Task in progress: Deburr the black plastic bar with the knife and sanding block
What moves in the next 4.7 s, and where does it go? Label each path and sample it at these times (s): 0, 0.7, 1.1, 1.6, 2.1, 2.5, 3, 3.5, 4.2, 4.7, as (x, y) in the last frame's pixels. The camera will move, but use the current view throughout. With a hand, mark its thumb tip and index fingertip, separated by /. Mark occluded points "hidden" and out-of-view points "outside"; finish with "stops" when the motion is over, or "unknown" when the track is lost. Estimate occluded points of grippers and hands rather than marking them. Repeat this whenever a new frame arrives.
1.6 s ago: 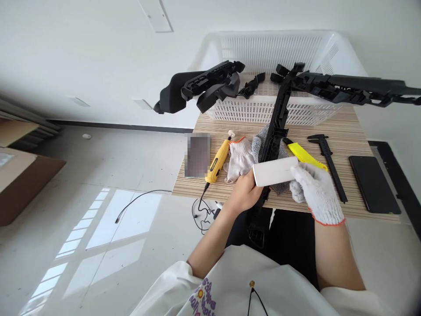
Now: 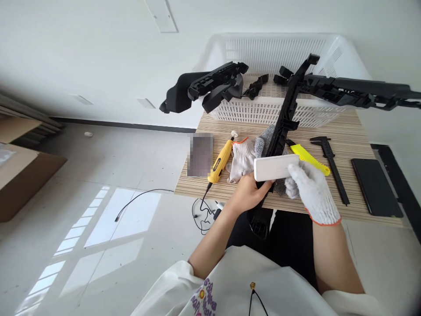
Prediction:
long black plastic bar: (279, 139) (288, 135) (286, 131) (279, 133) (275, 135) (279, 131) (268, 127) (278, 130) stops
white sanding block: (277, 168) (300, 157) (300, 161) (288, 168) (281, 167) (296, 159) (292, 162) (288, 157) (282, 159) (285, 184)
left hand: (275, 179)/(272, 180) (280, 186)/(273, 180) (284, 200)/(276, 180) (282, 190)/(276, 168) (274, 194)/(275, 175) (265, 188)/(277, 170) (266, 179)/(270, 155) (267, 174)/(278, 173) (268, 173)/(275, 177) (267, 174)/(273, 180)
right hand: (290, 158)/(295, 166) (310, 151)/(311, 161) (312, 156)/(312, 167) (298, 169)/(299, 175) (290, 167)/(293, 174) (303, 160)/(301, 169) (302, 163)/(298, 164) (295, 159)/(294, 165) (298, 157)/(297, 164) (304, 167)/(304, 173)

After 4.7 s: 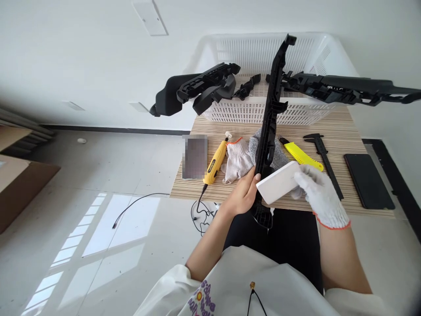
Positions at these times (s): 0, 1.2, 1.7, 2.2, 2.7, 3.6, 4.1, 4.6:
long black plastic bar: (268, 130) (270, 130) (267, 130) (271, 129) (271, 127) (272, 122) stops
white sanding block: (280, 182) (292, 163) (295, 163) (287, 169) (285, 171) (287, 165) (290, 160) (291, 158)
left hand: (261, 173)/(268, 178) (261, 173)/(269, 177) (260, 172)/(268, 176) (261, 173)/(266, 180) (259, 170)/(264, 184) (280, 204)/(271, 178) stops
right hand: (297, 165)/(297, 171) (305, 157)/(300, 164) (303, 158)/(304, 164) (297, 158)/(297, 167) (291, 166)/(295, 171) (297, 156)/(297, 160) (295, 154)/(293, 154) (290, 157)/(292, 149)

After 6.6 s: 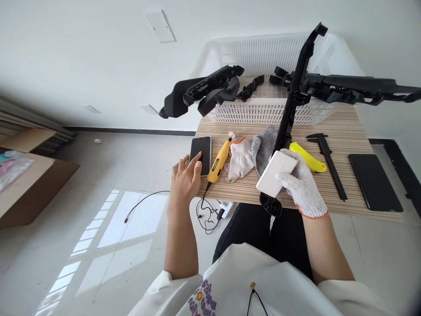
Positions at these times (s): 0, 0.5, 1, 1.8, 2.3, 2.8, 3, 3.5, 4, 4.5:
long black plastic bar: (288, 118) (287, 114) (287, 114) (285, 114) (284, 114) (284, 114) (283, 114) (281, 115) stops
left hand: (197, 161)/(199, 154) (197, 167)/(187, 159) stops
right hand: (273, 174)/(279, 152) (272, 174)/(278, 153) (272, 174)/(278, 153) (270, 175)/(275, 154) (269, 176)/(274, 155) (269, 177)/(275, 156) (269, 177)/(274, 156) (268, 179)/(272, 157) stops

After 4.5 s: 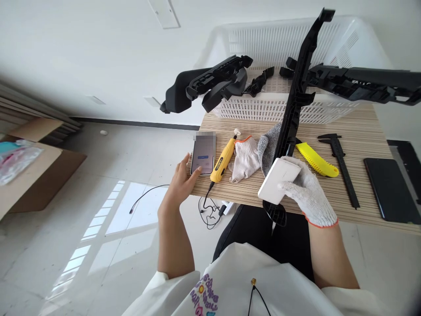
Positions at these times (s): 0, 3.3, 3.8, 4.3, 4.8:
long black plastic bar: (293, 114) (284, 116) (281, 116) (280, 117) (272, 117)
white sanding block: (279, 181) (288, 146) (286, 147) (273, 147) (268, 147)
left hand: (200, 166)/(190, 154) (218, 147)/(202, 128) (217, 144)/(200, 121) (272, 192)/(268, 183) (264, 184)/(259, 182)
right hand: (274, 182)/(278, 160) (284, 147)/(294, 137) (283, 147)/(292, 138) (276, 142)/(280, 142) (285, 134)/(290, 144)

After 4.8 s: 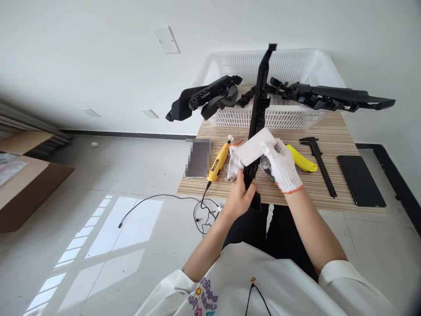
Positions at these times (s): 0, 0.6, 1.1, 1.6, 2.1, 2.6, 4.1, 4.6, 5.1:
long black plastic bar: (258, 123) (278, 123) (279, 127) (278, 127) (278, 127) (277, 126) (274, 119) (270, 121) (273, 117)
white sanding block: (256, 147) (273, 156) (273, 158) (272, 158) (272, 159) (272, 158) hidden (288, 126) (264, 141)
smartphone in light case: (198, 158) (198, 158) (201, 144) stops
left hand: (255, 180)/(251, 179) (184, 168)/(178, 161) (207, 156)/(189, 142) (212, 140)/(199, 139) (213, 139)/(199, 137) (211, 139)/(191, 131) (258, 181)/(256, 178) stops
right hand: (268, 135)/(274, 144) (277, 151)/(284, 155) (277, 153)/(281, 154) stops

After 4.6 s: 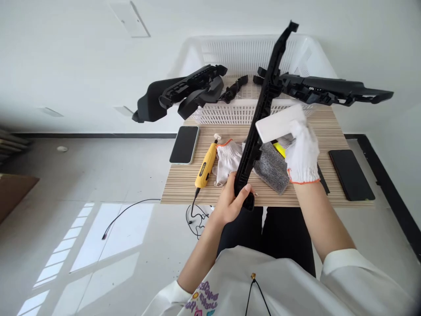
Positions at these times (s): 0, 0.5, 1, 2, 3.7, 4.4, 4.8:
long black plastic bar: (261, 118) (263, 114) (264, 119) (266, 115) (245, 131) (254, 132) (254, 138)
white sanding block: (280, 124) (255, 141) (255, 141) (257, 141) (254, 152) (262, 135) (277, 122)
left hand: (249, 184)/(247, 180) (250, 184)/(247, 180) (250, 185)/(247, 180) (251, 185)/(240, 164) (244, 195)/(253, 170) (244, 192)/(246, 180) (244, 193)/(246, 181)

